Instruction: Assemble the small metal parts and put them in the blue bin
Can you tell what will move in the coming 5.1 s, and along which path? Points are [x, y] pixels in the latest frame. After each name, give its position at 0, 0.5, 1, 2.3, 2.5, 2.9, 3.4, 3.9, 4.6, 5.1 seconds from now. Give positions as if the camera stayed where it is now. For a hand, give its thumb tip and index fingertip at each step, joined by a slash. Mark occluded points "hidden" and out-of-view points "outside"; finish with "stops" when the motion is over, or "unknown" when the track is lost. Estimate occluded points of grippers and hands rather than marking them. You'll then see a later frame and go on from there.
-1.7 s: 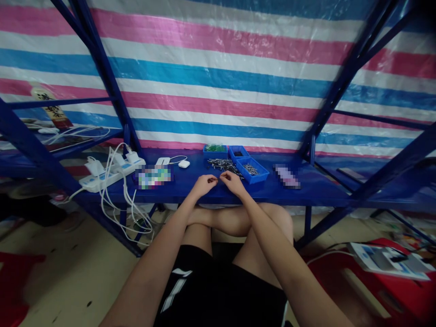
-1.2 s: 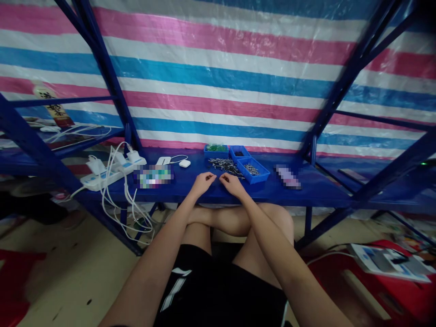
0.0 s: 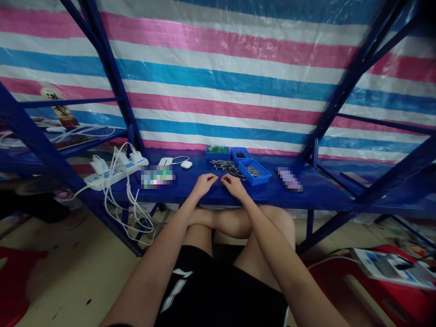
right hand: [222, 180]/[221, 181] [223, 179]/[222, 179] [222, 180]/[221, 181] [222, 181]/[221, 181] [222, 181]/[221, 181] [223, 179]/[221, 181] [223, 179]/[222, 181] [223, 180]/[221, 180] [221, 181]/[220, 181] [224, 158]/[223, 155]

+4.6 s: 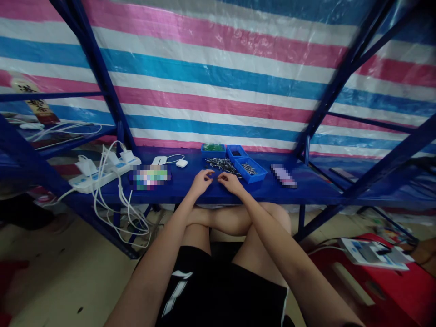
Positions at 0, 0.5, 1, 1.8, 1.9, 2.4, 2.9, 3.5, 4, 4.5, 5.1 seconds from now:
small metal pin: hidden hidden [206, 162] [218, 180] [217, 180] [211, 177] [213, 174] [217, 179] stops
left hand: [212, 180]/[214, 173] [213, 181]/[214, 179] [212, 181]/[213, 179] [217, 182]/[219, 180] [218, 181]/[219, 180] [209, 175]/[208, 175] [211, 177]/[212, 176] [216, 180]/[218, 180] [217, 181]/[217, 180] [216, 178]/[217, 177] [217, 182]/[217, 181]
right hand: [219, 180]/[217, 180] [221, 157]/[219, 154] [208, 166]/[205, 165] [219, 179]/[219, 180] [219, 179]/[219, 180] [218, 180]/[214, 178] [218, 180]/[213, 173] [221, 179]/[218, 180] stops

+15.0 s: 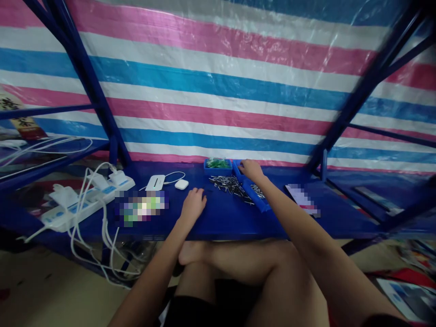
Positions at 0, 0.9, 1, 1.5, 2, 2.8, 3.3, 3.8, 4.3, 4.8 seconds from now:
left hand: [206, 196]/[205, 192] [221, 208]/[222, 207] [221, 209]/[222, 208] [222, 210]/[223, 208] [221, 210]/[222, 207] [220, 211]/[219, 212] [224, 213]/[224, 212] [222, 217]/[224, 213] [224, 215]/[225, 213] [225, 220]/[225, 217]
right hand: [240, 166]/[241, 167] [225, 208]/[221, 207] [226, 209]/[222, 208] [227, 209]/[224, 208] [227, 209]/[224, 209] [225, 212]/[222, 213] [226, 211]/[224, 211] [224, 214]/[224, 216] [226, 211]/[225, 214] [224, 215]/[222, 214]

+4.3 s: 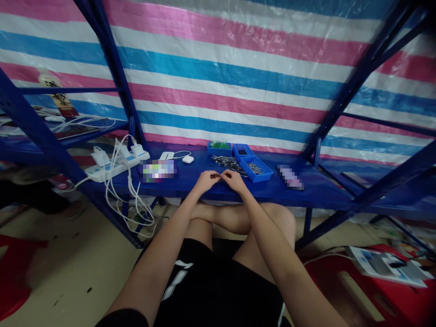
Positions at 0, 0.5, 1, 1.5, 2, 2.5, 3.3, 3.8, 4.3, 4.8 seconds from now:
right hand: [222, 175]/[221, 178] [220, 177]/[219, 177] [224, 174]/[223, 175] [223, 175]/[222, 176] [222, 176]/[220, 178] [224, 174]/[222, 174] [224, 174]/[222, 175] [221, 176]/[220, 177] [243, 148]/[242, 150] [209, 163]/[207, 163]

